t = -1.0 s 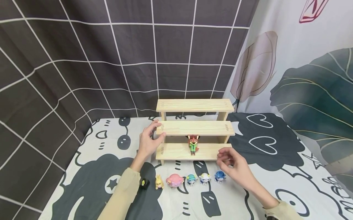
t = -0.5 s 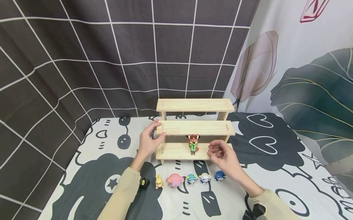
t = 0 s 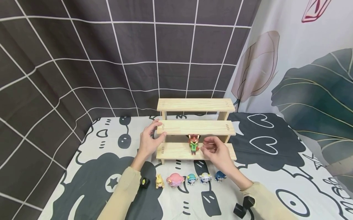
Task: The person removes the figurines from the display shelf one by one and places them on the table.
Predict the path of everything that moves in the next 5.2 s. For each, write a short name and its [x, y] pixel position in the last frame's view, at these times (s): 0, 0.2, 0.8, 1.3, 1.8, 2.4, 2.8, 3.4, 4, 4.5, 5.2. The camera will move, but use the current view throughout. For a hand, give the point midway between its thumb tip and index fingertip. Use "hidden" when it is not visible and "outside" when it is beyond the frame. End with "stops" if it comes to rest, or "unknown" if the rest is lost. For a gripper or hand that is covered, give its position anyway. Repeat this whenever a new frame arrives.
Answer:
fox figurine in green shirt: [194, 144] [194, 144] [193, 144] [193, 144] [194, 143] [197, 144] [202, 145] [210, 148] [221, 153] [229, 159] [233, 165]
right hand: [205, 146] [203, 145] [200, 143] [198, 142] [199, 143] [201, 143] [207, 145] [215, 149] [228, 153] [235, 159] [240, 166]

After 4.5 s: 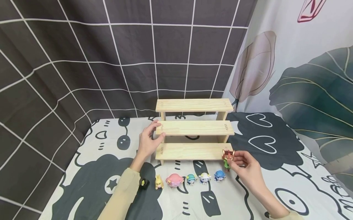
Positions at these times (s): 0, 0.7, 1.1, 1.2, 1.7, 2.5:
fox figurine in green shirt: [228, 159] [232, 165] [232, 170] [231, 170] [230, 172] hidden
right hand: [234, 158] [239, 165] [238, 170] stops

